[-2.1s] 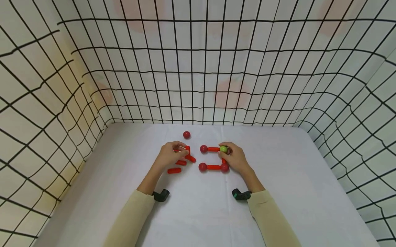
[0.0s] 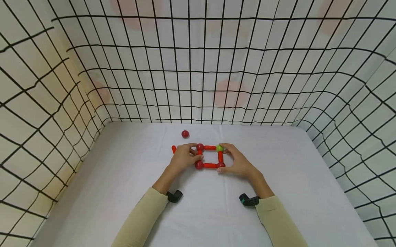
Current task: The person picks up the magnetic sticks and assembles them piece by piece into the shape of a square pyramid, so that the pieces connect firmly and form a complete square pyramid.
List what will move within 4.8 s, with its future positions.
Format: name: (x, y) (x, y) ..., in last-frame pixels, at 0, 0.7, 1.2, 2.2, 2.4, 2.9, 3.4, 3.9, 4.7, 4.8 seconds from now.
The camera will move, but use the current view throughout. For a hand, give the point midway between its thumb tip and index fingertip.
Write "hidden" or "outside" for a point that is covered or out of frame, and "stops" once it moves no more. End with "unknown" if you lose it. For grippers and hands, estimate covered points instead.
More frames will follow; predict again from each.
red magnetic stick: (200, 156) (200, 156) (200, 156) (200, 156) (200, 156) (202, 159) (205, 162) (208, 165) (211, 167) (211, 167)
red magnetic stick: (180, 162) (180, 162) (180, 162) (185, 152) (194, 152) (201, 157) (203, 157) (216, 163) (220, 162) (220, 161)
left hand: (203, 151) (185, 156) (181, 161) (189, 153) (197, 154) (204, 157) (205, 157) (202, 159) (195, 156) (192, 154)
right hand: (220, 157) (220, 156) (221, 157) (220, 157) (221, 157) (221, 157) (223, 158) (228, 156) (222, 160) (222, 160)

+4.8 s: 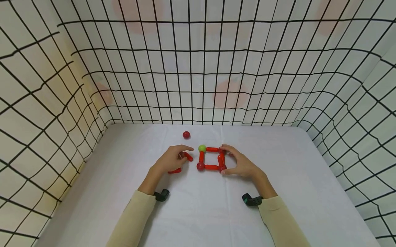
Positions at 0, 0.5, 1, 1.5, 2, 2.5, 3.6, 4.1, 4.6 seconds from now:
red magnetic stick: (212, 167) (211, 167) (211, 167) (212, 168) (212, 167) (213, 167) (220, 158) stops
red magnetic stick: (220, 161) (220, 161) (220, 161) (220, 161) (220, 161) (221, 159) (218, 146) stops
red magnetic stick: (188, 156) (189, 160) (192, 154) (201, 157) (204, 158) (205, 158) (217, 160) stops
left hand: (193, 154) (193, 158) (197, 154) (205, 156) (207, 157) (204, 154) (203, 166) (190, 168) (183, 169)

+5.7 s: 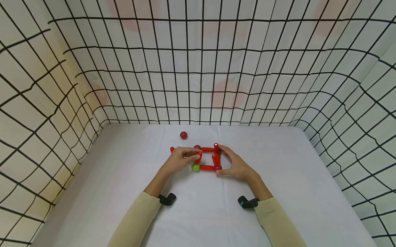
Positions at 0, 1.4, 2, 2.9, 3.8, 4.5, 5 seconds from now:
red magnetic stick: (218, 158) (209, 151) (206, 149) stops
red magnetic stick: (216, 147) (201, 145) (198, 144) stops
red magnetic stick: (215, 161) (217, 150) (215, 147) stops
red magnetic stick: (199, 158) (211, 163) stops
red magnetic stick: (173, 150) (173, 150) (174, 151) (175, 151) (196, 157) (198, 159) (199, 159)
left hand: (204, 154) (199, 164) (195, 159) (177, 148) (199, 155) (201, 159) (203, 158)

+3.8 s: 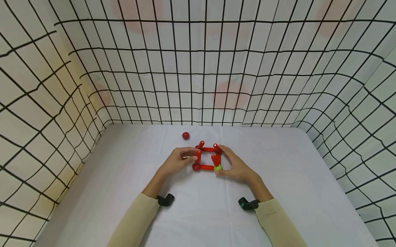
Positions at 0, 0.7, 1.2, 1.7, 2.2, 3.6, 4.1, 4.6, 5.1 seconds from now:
left hand: (201, 155) (204, 160) (205, 158) (206, 158) (203, 155) (207, 155) (205, 152) (193, 139) (192, 134)

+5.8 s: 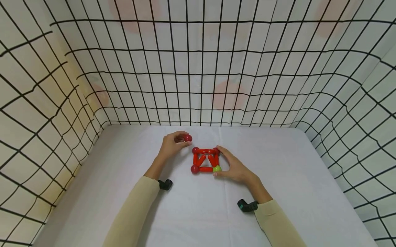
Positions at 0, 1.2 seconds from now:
dark red magnetic ball: (188, 139) (206, 151)
left hand: (192, 139) (209, 152)

